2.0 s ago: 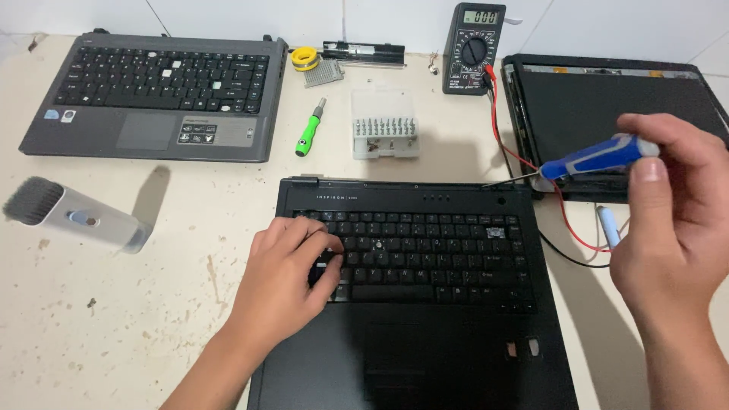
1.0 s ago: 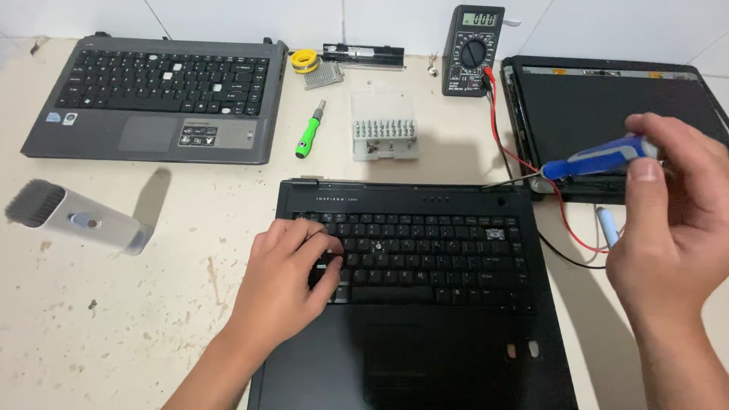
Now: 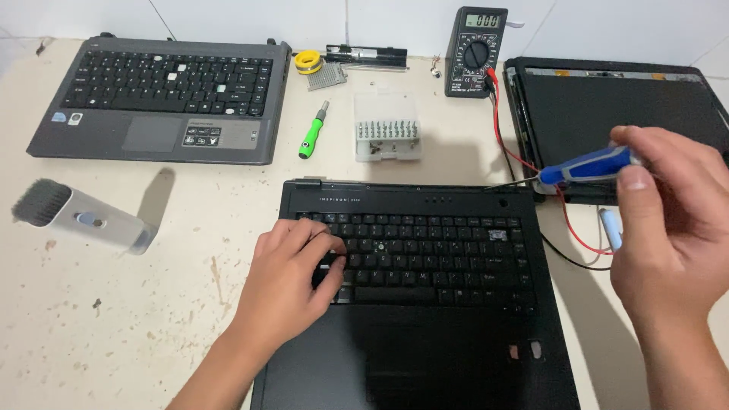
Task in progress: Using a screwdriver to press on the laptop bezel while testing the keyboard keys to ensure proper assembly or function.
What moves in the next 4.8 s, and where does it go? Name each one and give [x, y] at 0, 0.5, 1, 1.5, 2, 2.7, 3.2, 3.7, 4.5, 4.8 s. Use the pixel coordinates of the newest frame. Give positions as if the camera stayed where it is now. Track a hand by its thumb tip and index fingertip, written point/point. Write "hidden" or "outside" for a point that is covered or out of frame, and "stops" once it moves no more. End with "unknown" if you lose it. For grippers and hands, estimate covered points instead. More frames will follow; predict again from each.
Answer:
clear plastic screwdriver bit case: [387, 130] [387, 130] [401, 130] [419, 135] stops
left hand: [341, 260]/[341, 251] [401, 228]/[393, 194] [428, 198]/[409, 156] [441, 200]/[423, 157] [389, 263]/[396, 220] [325, 248]/[332, 227] stops
right hand: [635, 167]/[628, 139] [631, 164]/[611, 140] [632, 166]/[612, 140] [623, 159]/[627, 138] [653, 163]/[644, 130] [631, 155]/[648, 135] [658, 162]/[651, 130] [649, 158]/[646, 141] [631, 159]/[639, 144] [638, 156]/[647, 135]

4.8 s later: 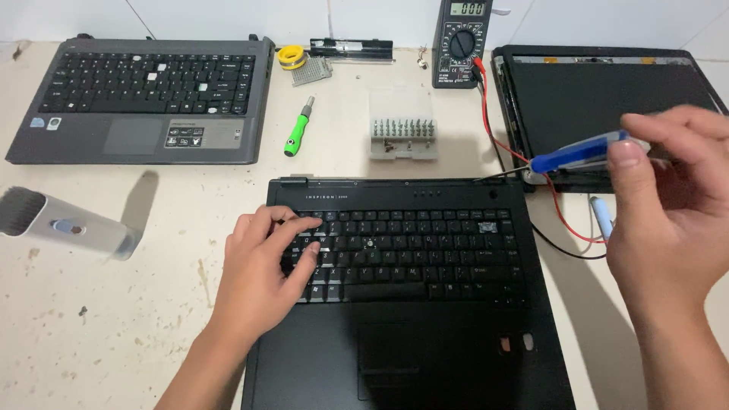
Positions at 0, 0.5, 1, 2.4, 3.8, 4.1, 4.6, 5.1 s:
right hand: [623, 142]/[631, 120] [630, 154]/[623, 120] [616, 145]/[630, 130] [629, 143]/[639, 115] [599, 145]/[612, 125] [608, 144]/[614, 121] [629, 153]/[636, 117] [612, 144]/[628, 121]

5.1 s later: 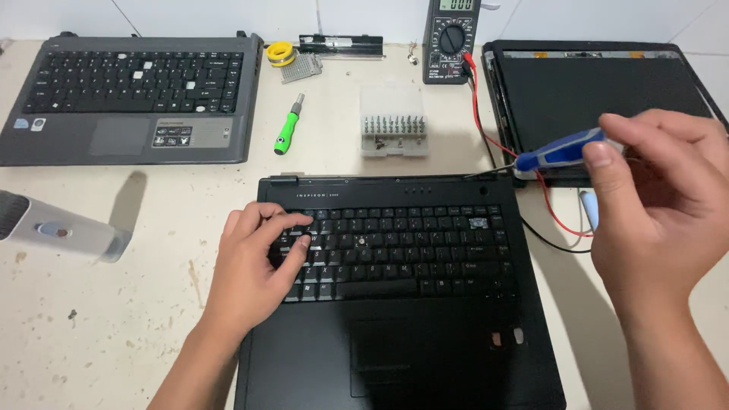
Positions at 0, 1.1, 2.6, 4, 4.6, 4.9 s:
right hand: [595, 141]/[611, 118] [618, 147]/[610, 118] [620, 143]/[616, 111] [608, 143]/[618, 113] [606, 151]/[604, 123] [619, 145]/[616, 116]

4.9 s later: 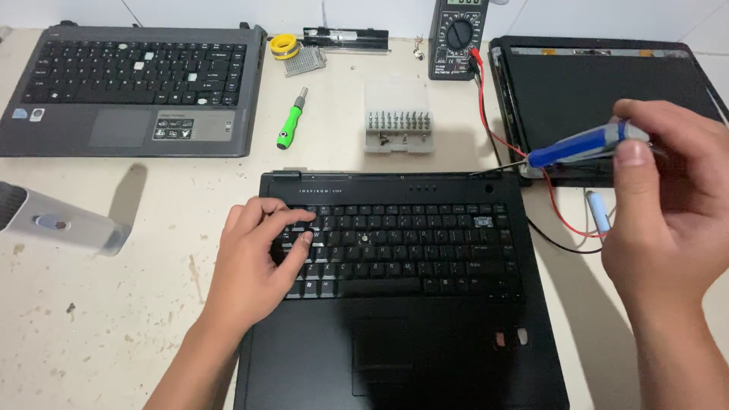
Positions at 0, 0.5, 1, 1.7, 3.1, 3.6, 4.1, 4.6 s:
left hand: [306, 235]/[312, 217] [305, 236]/[313, 217] [305, 236]/[313, 218] [306, 235]/[313, 217] [306, 235]/[313, 217] [264, 239]/[271, 235] unknown
right hand: [634, 143]/[632, 113] [615, 145]/[636, 117] [629, 143]/[631, 115] [627, 143]/[627, 119] [631, 142]/[624, 115] [615, 140]/[622, 133] stops

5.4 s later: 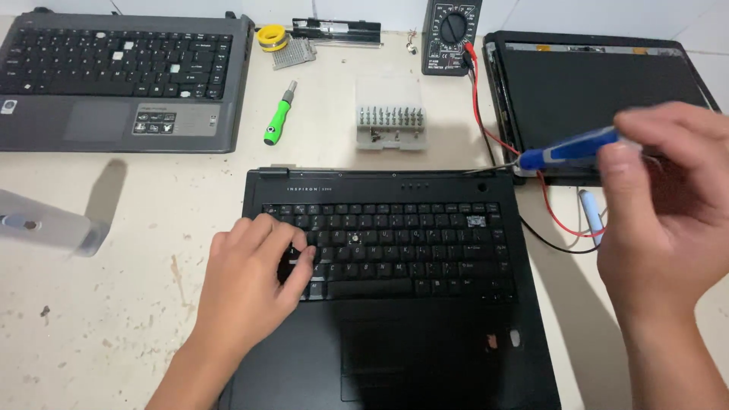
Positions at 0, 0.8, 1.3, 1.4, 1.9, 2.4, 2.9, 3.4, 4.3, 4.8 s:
blue and gray screwdriver: [559, 151] [572, 152] [564, 146] [565, 144] [559, 160] [558, 150] [572, 145] [573, 142] [535, 112] [577, 161]
left hand: [306, 253]/[301, 252] [302, 239]/[298, 245] [302, 242]/[299, 242] [307, 241]/[300, 242] [461, 186]/[453, 170] [459, 177]/[467, 172] [449, 171]/[458, 165] [464, 179]/[466, 169] [324, 195]/[315, 155] [287, 233]/[242, 191]
right hand: [619, 143]/[625, 126] [640, 142]/[644, 112] [615, 129]/[635, 106] [617, 135]/[639, 102] [589, 144]/[605, 122] [629, 140]/[631, 107] [643, 144]/[632, 107] [611, 137]/[644, 106] [588, 117]/[631, 63] [627, 164]/[668, 131]

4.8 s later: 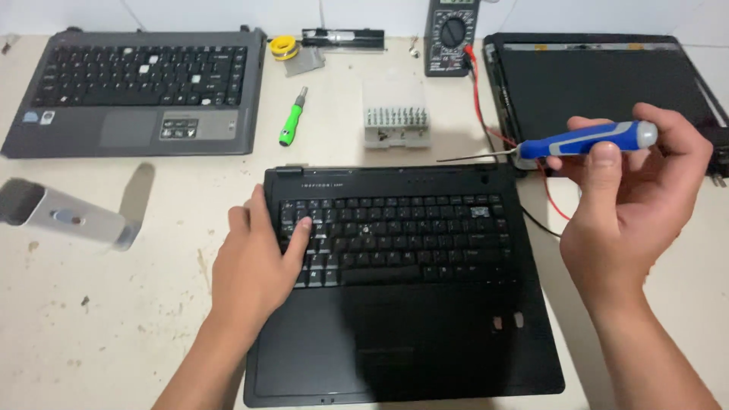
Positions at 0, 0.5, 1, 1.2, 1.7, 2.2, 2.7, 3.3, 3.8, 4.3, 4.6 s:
blue and gray screwdriver: [564, 145] [495, 157] [452, 124] [412, 96] [475, 147] [483, 144] [421, 96] [428, 99] [428, 106] [424, 105] [421, 104]
right hand: [608, 145]/[642, 113] [527, 157]/[549, 133] [470, 90]/[478, 68] [412, 47]/[420, 6] [513, 138]/[522, 104] [537, 144]/[534, 117] [444, 42]/[441, 18] [452, 55]/[462, 26] [449, 64]/[463, 24] [438, 59]/[447, 45] [438, 60]/[441, 42]

